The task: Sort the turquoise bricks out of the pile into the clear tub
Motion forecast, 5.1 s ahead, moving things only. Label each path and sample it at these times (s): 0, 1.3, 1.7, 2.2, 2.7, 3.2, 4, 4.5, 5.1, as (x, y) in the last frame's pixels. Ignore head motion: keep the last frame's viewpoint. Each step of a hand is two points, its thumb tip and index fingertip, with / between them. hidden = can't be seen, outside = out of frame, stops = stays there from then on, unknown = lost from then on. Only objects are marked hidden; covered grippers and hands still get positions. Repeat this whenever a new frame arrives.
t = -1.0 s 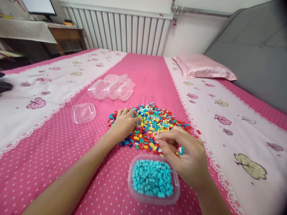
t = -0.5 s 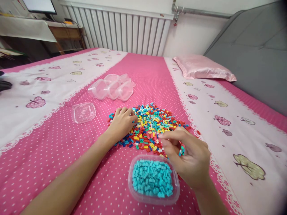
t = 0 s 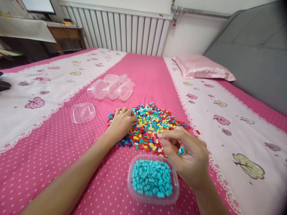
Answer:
small turquoise brick: hidden hidden hidden hidden hidden hidden hidden (153, 137) (157, 188)
left hand: (134, 123)/(137, 122) (153, 135)/(152, 136) (146, 126)/(151, 128) (146, 127)/(150, 128) (145, 125)/(149, 126) (135, 121)/(137, 121) (139, 122)/(138, 122) (156, 140)/(150, 138) (154, 132)/(150, 135)
right hand: (163, 138)/(159, 140) (156, 138)/(155, 137) (155, 177)/(155, 187) (155, 178)/(157, 188) (156, 181)/(155, 189) (164, 133)/(159, 128) (161, 132)/(155, 129) (154, 137)/(153, 138) (156, 192)/(159, 190)

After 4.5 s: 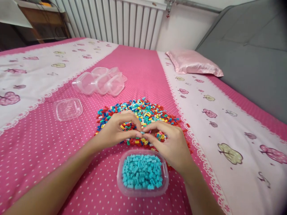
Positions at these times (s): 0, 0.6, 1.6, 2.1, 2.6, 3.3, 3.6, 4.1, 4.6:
small turquoise brick: (143, 133) (147, 182) hidden hidden hidden hidden hidden hidden hidden
small turquoise brick: hidden hidden hidden hidden hidden (133, 117) (142, 127) (152, 149) (151, 179)
left hand: (145, 136)/(140, 134) (143, 128)/(140, 131) (127, 114)/(127, 115) (129, 119)/(129, 119) (130, 121)/(131, 118) (132, 118)/(131, 117) (145, 130)/(139, 125) (142, 126)/(138, 124) (143, 126)/(139, 126)
right hand: (144, 133)/(143, 134) (146, 186)/(149, 185) (147, 171)/(149, 177) (146, 130)/(147, 134) (145, 130)/(146, 134) (154, 123)/(153, 127) (148, 129)/(144, 125) (153, 148)/(154, 151) (150, 179)/(150, 182)

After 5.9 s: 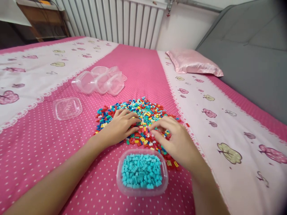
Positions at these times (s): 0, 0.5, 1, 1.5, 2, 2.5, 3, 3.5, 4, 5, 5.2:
small turquoise brick: hidden hidden hidden hidden (152, 125) (155, 183) (157, 186) hidden hidden hidden hidden
left hand: (140, 129)/(141, 124) (138, 126)/(139, 122) (137, 126)/(136, 123) (137, 126)/(137, 123) (138, 123)/(139, 122) (138, 122)/(139, 122) (137, 122)/(139, 121) (137, 121)/(138, 121) (133, 117)/(133, 116) (137, 124)/(141, 123) (136, 124)/(140, 123)
right hand: (153, 130)/(151, 133) (149, 121)/(142, 117) (148, 122)/(145, 119) (147, 120)/(147, 120) (150, 124)/(152, 124) (154, 180)/(154, 188) (156, 181)/(155, 188) (153, 183)/(155, 187) (159, 124)/(158, 127) (158, 116)/(154, 117) (156, 117)/(154, 117)

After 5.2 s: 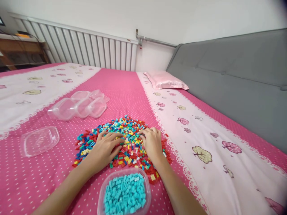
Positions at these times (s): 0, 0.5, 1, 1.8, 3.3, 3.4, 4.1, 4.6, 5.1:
small turquoise brick: hidden hidden (134, 153) (139, 203) hidden hidden hidden hidden hidden
left hand: (121, 145)/(125, 144) (120, 145)/(124, 144) (120, 142)/(124, 142) (121, 142)/(123, 142) (119, 142)/(122, 141) (119, 142)/(121, 141) (127, 147)/(131, 143) (126, 146)/(131, 140) (127, 151)/(127, 153)
right hand: (140, 135)/(138, 135) (141, 134)/(138, 134) (133, 154)/(134, 154) (137, 209)/(139, 206) (141, 196)/(142, 203) (137, 190)/(138, 198) (139, 138)/(136, 140) (138, 139)/(134, 139) (129, 149)/(127, 148)

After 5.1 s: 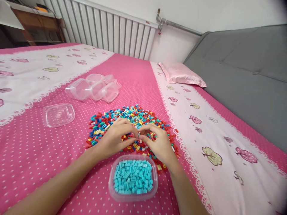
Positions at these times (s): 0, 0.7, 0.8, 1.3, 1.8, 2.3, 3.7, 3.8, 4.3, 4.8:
small turquoise brick: (139, 136) (138, 144) (136, 150) (123, 182) hidden hidden hidden hidden hidden hidden
small turquoise brick: hidden hidden hidden hidden hidden hidden hidden hidden (144, 124) (131, 181)
left hand: (137, 136)/(137, 138) (139, 144)/(137, 144) (136, 135)/(135, 141) (136, 134)/(134, 139) (136, 134)/(133, 139) (136, 134)/(133, 139) (132, 131)/(133, 129) (132, 131)/(133, 130) stops
right hand: (139, 135)/(138, 133) (140, 146)/(140, 147) (137, 152)/(137, 153) (122, 183)/(126, 183) (124, 178)/(124, 182) (124, 181)/(125, 186) (141, 129)/(140, 126) (142, 129)/(141, 127) (146, 124)/(143, 124) (129, 183)/(129, 183)

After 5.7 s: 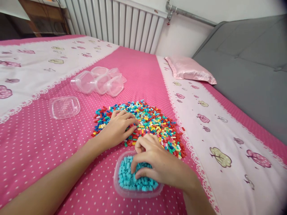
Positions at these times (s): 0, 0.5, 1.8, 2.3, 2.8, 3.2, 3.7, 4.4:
small turquoise brick: hidden hidden hidden hidden hidden hidden (146, 124) (141, 165)
right hand: (132, 179)/(133, 174) (133, 179)/(134, 178) (132, 176)/(138, 176) (153, 129)/(155, 133) (148, 125)/(143, 121) (147, 125)/(143, 122) (145, 127)/(145, 126) (142, 162)/(143, 161)

